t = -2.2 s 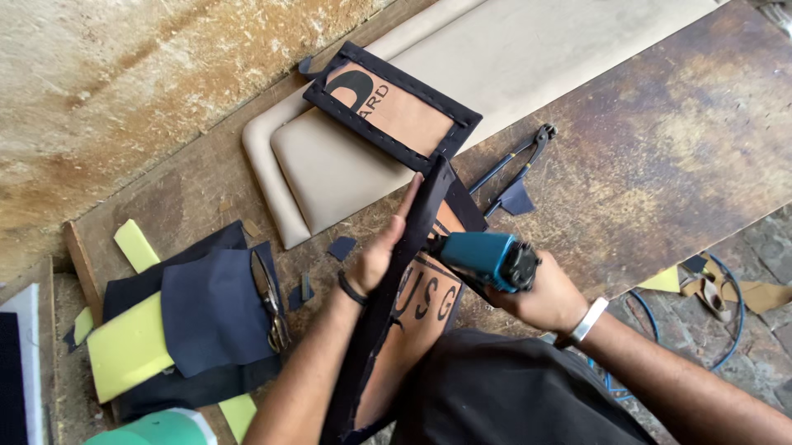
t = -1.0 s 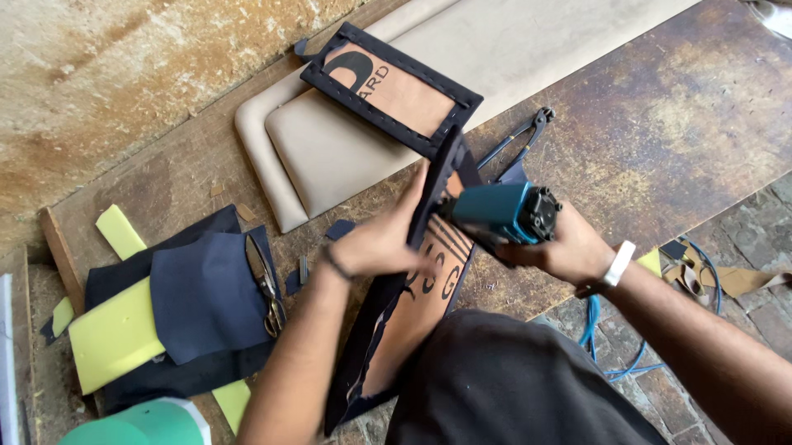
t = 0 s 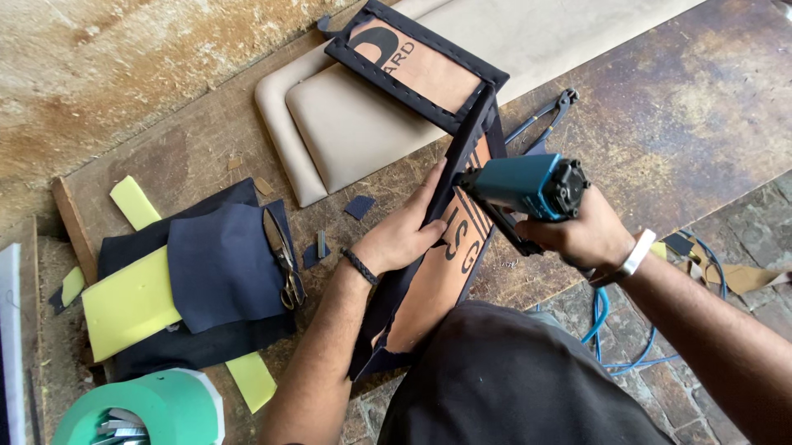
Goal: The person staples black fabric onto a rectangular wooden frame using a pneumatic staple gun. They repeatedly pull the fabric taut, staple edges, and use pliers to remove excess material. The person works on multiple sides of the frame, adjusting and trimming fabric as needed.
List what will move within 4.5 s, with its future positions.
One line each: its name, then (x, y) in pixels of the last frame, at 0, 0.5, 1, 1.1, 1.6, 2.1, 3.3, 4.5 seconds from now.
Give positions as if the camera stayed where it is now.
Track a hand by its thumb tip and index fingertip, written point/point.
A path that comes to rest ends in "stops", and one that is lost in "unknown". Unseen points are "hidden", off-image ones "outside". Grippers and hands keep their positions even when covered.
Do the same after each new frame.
blue pneumatic staple gun: (526, 189) (509, 207) (478, 221) (474, 224) (482, 224) (488, 207) (511, 217) (488, 225)
large black fabric-covered panel: (436, 241) (435, 233) (419, 242) (419, 242) (419, 242) (419, 242) (419, 242) (455, 238)
left hand: (445, 226)/(439, 157) (437, 232)/(423, 154) (383, 230)/(368, 218) (400, 232)/(378, 212) (458, 268)/(426, 241) (443, 271)/(428, 265) (466, 245)/(454, 254) (359, 261)/(349, 265)
right hand: (521, 231)/(514, 184) (507, 248)/(502, 215) (472, 252)/(464, 228) (474, 260)/(459, 235) (475, 242)/(457, 225) (483, 226)/(472, 222) (521, 237)/(494, 226) (489, 253)/(489, 222)

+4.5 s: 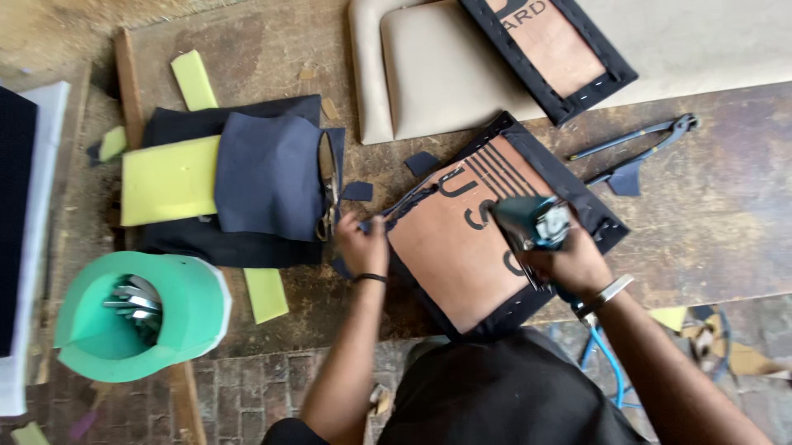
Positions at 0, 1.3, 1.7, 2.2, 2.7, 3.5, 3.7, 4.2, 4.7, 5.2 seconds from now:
blue pneumatic staple gun: (535, 229) (479, 303) (479, 303) (479, 303) (532, 246) (477, 271) (477, 274) (463, 280) (560, 241) (550, 223)
large black fabric-covered panel: (489, 229) (486, 157) (475, 170) (475, 173) (490, 155) (492, 162) (490, 162) (490, 157) (507, 171) (499, 174)
left hand: (382, 215)/(369, 216) (380, 261)/(391, 206) (392, 241)/(388, 216) (379, 263)/(375, 208) (407, 227)/(399, 170) (414, 232)/(407, 171) (415, 235)/(406, 172) (409, 241)/(406, 168) (480, 122)/(513, 99) (504, 165)/(522, 94)
right hand: (523, 257)/(534, 225) (407, 257)/(392, 229) (392, 270)/(384, 244) (392, 261)/(399, 262) (513, 267)/(537, 226) (464, 301)/(469, 254) (461, 308)/(466, 260) (455, 314)/(459, 272) (534, 278)/(543, 233) (534, 258)/(540, 220)

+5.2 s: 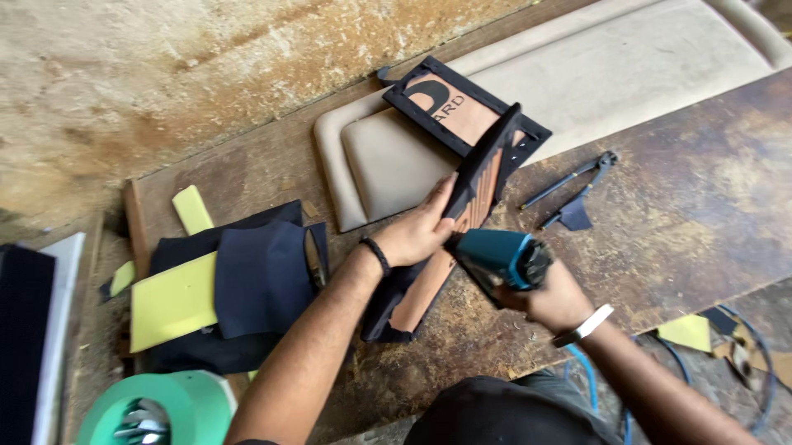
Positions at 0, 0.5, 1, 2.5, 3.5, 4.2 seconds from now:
blue pneumatic staple gun: (501, 258) (520, 230) (504, 230) (488, 239) (505, 305) (528, 266)
large black fabric-covered panel: (448, 229) (448, 225) (440, 231) (446, 219) (466, 217) (477, 217)
left hand: (453, 221)/(452, 166) (445, 236)/(444, 171) (454, 200)/(455, 149) (425, 244)/(411, 192) (414, 269)/(423, 221) (455, 283)/(438, 226)
right hand: (502, 292)/(501, 258) (511, 267)/(508, 230) (507, 269)/(504, 245) (495, 279)/(490, 243) (522, 330)/(516, 312) (532, 305)/(520, 260)

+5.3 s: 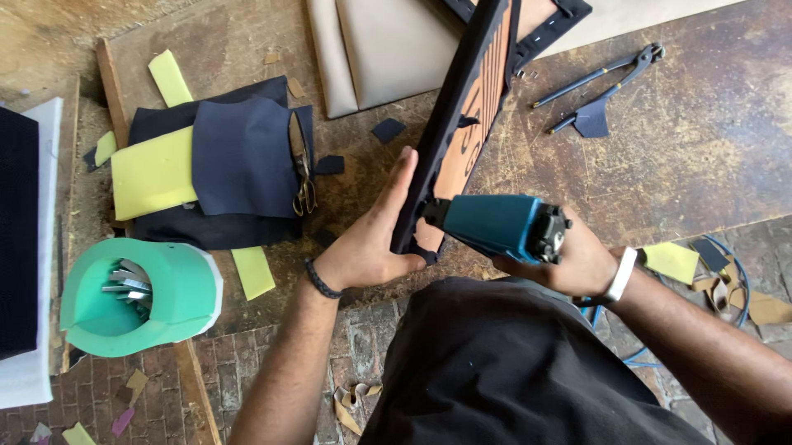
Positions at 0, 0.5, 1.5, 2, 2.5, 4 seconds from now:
blue pneumatic staple gun: (501, 229) (535, 188) (617, 166) (617, 189) stops
large black fabric-covered panel: (460, 124) (457, 131) (473, 184) (438, 203) (463, 32) (508, 14)
narrow board with yellow foam and dark fabric: (204, 164) (204, 164) (204, 164) (204, 164) (204, 164) (173, 161)
left hand: (427, 266)/(407, 154) (414, 258)/(400, 158) (385, 232)/(426, 226) (343, 255)/(332, 196) (396, 198)/(360, 172) (277, 204)/(288, 208)
right hand: (497, 270)/(491, 242) (518, 226)/(518, 189) (600, 188)/(605, 164) (536, 162)/(521, 186) (589, 18)/(570, 32) (335, 203)/(333, 200)

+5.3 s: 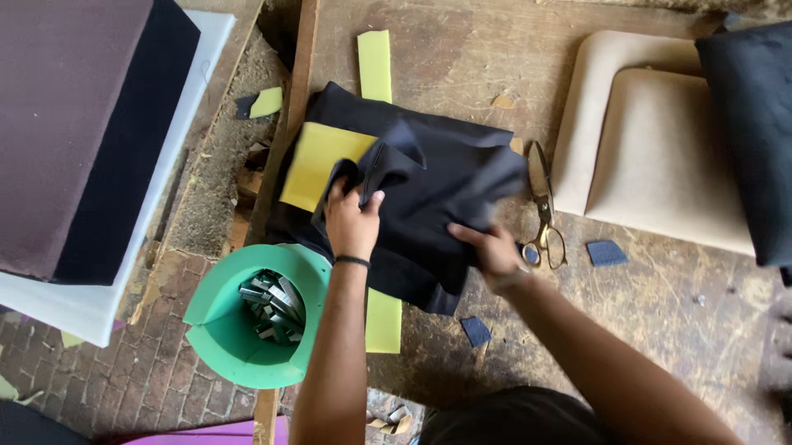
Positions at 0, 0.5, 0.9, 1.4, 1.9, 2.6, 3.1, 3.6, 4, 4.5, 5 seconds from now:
narrow board with yellow foam and dark fabric: (402, 185) (658, 362) (675, 377) outside (661, 322) (530, 333) (536, 334) (529, 319) (528, 307) (530, 308) (537, 305)
blue-handled pincer pliers: outside outside outside outside outside outside outside outside outside outside (654, 418)
small dark fabric scrap: (606, 253) (606, 253) (606, 253) (606, 253) hidden hidden (601, 233) stops
left hand: (382, 193)/(367, 181) (506, 267)/(493, 263) (541, 299)/(535, 286) (688, 412)/(649, 354) (762, 429)/(717, 327) (572, 428)/(532, 331) (588, 427)/(545, 323) (617, 417)/(581, 315) (620, 418)/(595, 322) (627, 433)/(605, 335) (623, 429)/(589, 330)
right hand: (453, 228)/(458, 222) (749, 419)/(733, 392) (772, 434)/(752, 408) outside outside (565, 224)/(555, 215) (619, 242)/(614, 238) outside outside outside outside

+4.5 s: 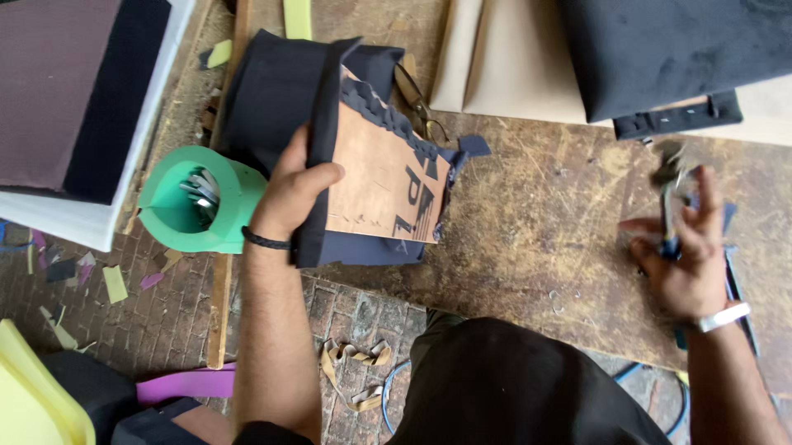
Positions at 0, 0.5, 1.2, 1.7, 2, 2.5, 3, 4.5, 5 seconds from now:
blue-handled pincer pliers: (671, 216) (440, 230) (435, 268) (439, 262) (417, 250) (455, 226) (456, 243) (445, 233) (447, 224)
left hand: (336, 167)/(336, 118) (342, 173)/(338, 124) (340, 170)/(333, 122) (338, 169)/(331, 121) (346, 168)/(340, 118) (363, 176)/(371, 122) (362, 169)/(361, 117) (348, 175)/(354, 135) (355, 164)/(361, 121)
right hand: (635, 241)/(643, 218) (456, 294)/(418, 264) (440, 275)/(406, 298) (433, 265)/(428, 285) (463, 287)/(439, 283) (481, 239)/(459, 238) (489, 277)/(447, 228) (488, 268)/(446, 243) (487, 253)/(460, 233)

